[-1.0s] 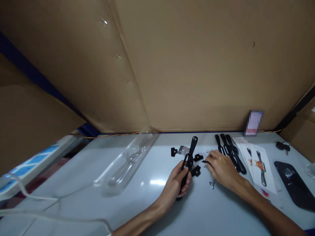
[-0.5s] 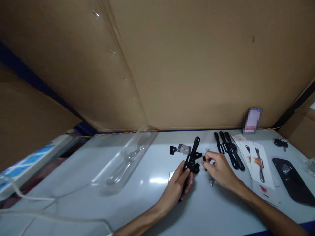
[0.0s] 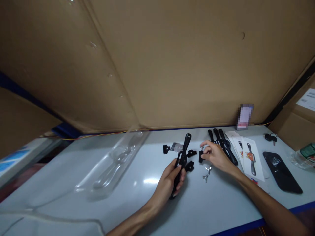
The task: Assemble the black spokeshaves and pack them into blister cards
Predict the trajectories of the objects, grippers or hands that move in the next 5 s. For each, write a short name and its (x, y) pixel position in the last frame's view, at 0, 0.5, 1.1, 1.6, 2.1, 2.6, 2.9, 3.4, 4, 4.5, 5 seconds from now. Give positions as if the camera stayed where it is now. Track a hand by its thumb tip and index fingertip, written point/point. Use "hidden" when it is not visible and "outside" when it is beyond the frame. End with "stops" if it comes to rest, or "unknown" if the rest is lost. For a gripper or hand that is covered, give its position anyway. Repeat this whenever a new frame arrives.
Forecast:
black spokeshave body: (182, 159) (160, 149) (160, 149) (189, 162) (194, 173) (182, 161) (183, 160) (184, 160) (180, 157) stops
flat steel spokeshave blade: hidden (178, 166) (176, 166) (205, 155) (200, 150) (188, 161) (188, 160) (186, 162) (186, 160) (185, 161) (183, 163)
left hand: (186, 164)/(183, 168) (165, 151)/(163, 157) (167, 149)/(164, 156) (191, 164)/(183, 172) (195, 176)/(188, 183) (188, 168)/(184, 170) (189, 164)/(188, 167) (188, 163)/(188, 171) (185, 160)/(184, 171) (177, 156)/(183, 172) (180, 158)/(183, 171)
right hand: (201, 157)/(199, 151) (194, 158)/(192, 157) (180, 165)/(184, 165) (204, 149)/(210, 152) (200, 149)/(208, 153) (188, 161)/(197, 164) (187, 158)/(194, 162) (186, 158)/(192, 166) (186, 160)/(194, 165) (194, 164)/(187, 165) (192, 165)/(187, 169)

